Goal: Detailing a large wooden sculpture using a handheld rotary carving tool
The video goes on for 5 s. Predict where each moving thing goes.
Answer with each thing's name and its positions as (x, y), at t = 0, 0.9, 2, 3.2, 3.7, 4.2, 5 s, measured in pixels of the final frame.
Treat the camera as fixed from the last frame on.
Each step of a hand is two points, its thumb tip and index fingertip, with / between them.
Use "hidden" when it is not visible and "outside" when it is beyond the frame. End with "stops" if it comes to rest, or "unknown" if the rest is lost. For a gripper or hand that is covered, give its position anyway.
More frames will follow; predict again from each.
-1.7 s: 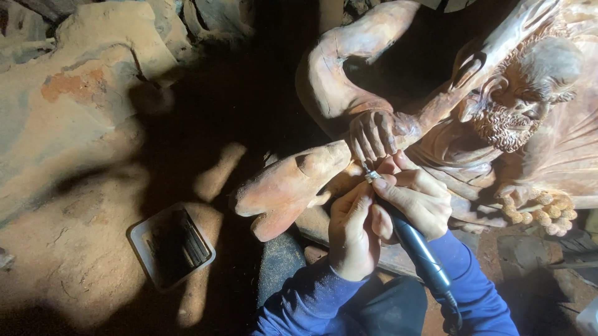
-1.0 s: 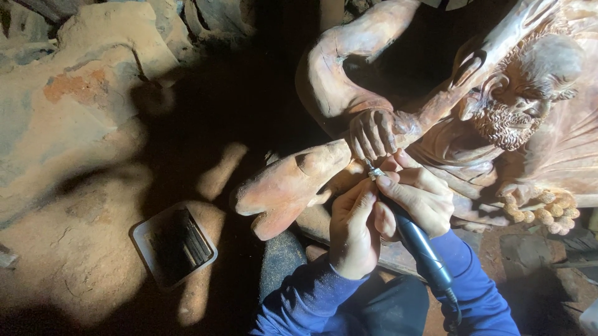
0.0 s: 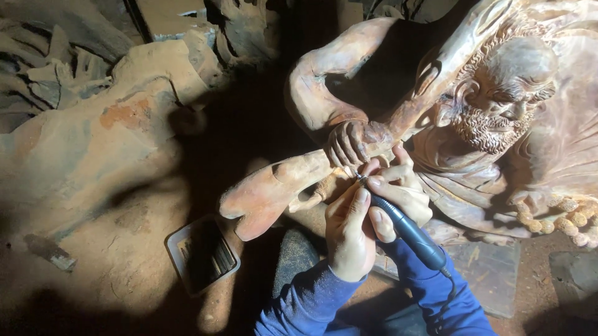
dark blue rotary carving tool: (407, 228) (408, 224) (410, 242) (379, 250) (372, 250) (376, 250) (396, 243)
left hand: (366, 189)/(377, 163) (365, 183)/(378, 163) (373, 198)/(388, 186) (354, 187)/(364, 218) (346, 183)/(357, 205) (346, 184)/(361, 198) (357, 185)/(378, 167)
right hand: (377, 208)/(371, 181) (377, 204)/(372, 178) (376, 225)/(375, 193) (333, 226)/(340, 187) (327, 227)/(338, 188) (334, 226)/(344, 189) (340, 221)/(345, 187)

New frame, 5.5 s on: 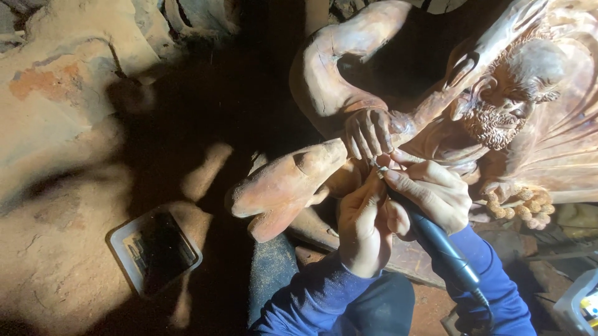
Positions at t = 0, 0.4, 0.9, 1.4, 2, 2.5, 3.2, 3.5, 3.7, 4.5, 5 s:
dark blue rotary carving tool: (432, 235) (415, 244) (409, 245) (407, 243) (410, 244) (414, 241) (418, 240) (415, 238) (419, 238) (426, 233) (450, 225)
left hand: (378, 184)/(390, 165) (362, 179)/(388, 167) (361, 175)/(384, 180) (359, 169)/(382, 180) (363, 173)/(386, 182) (364, 178)/(390, 178) (366, 181)/(386, 168) (364, 180)/(385, 168) (370, 180)/(391, 167) (379, 181)/(395, 160) (396, 182)/(411, 167)
right hand: (388, 215)/(383, 177) (371, 219)/(366, 182) (362, 218)/(361, 179) (364, 213)/(363, 181) (367, 218)/(364, 181) (368, 210)/(367, 178) (373, 213)/(371, 179) (373, 211)/(369, 179) (376, 218)/(375, 181) (385, 209)/(381, 175) (402, 204)/(398, 168)

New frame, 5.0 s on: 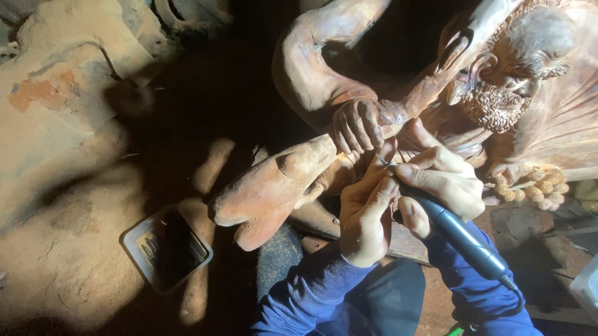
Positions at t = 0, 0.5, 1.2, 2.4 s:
dark blue rotary carving tool: (448, 225) (445, 226) (458, 226) (423, 245)
left hand: (392, 179)/(406, 161) (385, 173)/(397, 146) (398, 174)/(412, 150) (390, 242)/(393, 228)
right hand: (395, 206)/(390, 167) (390, 207)/(386, 171) (406, 200)/(401, 166) (421, 277)/(427, 235)

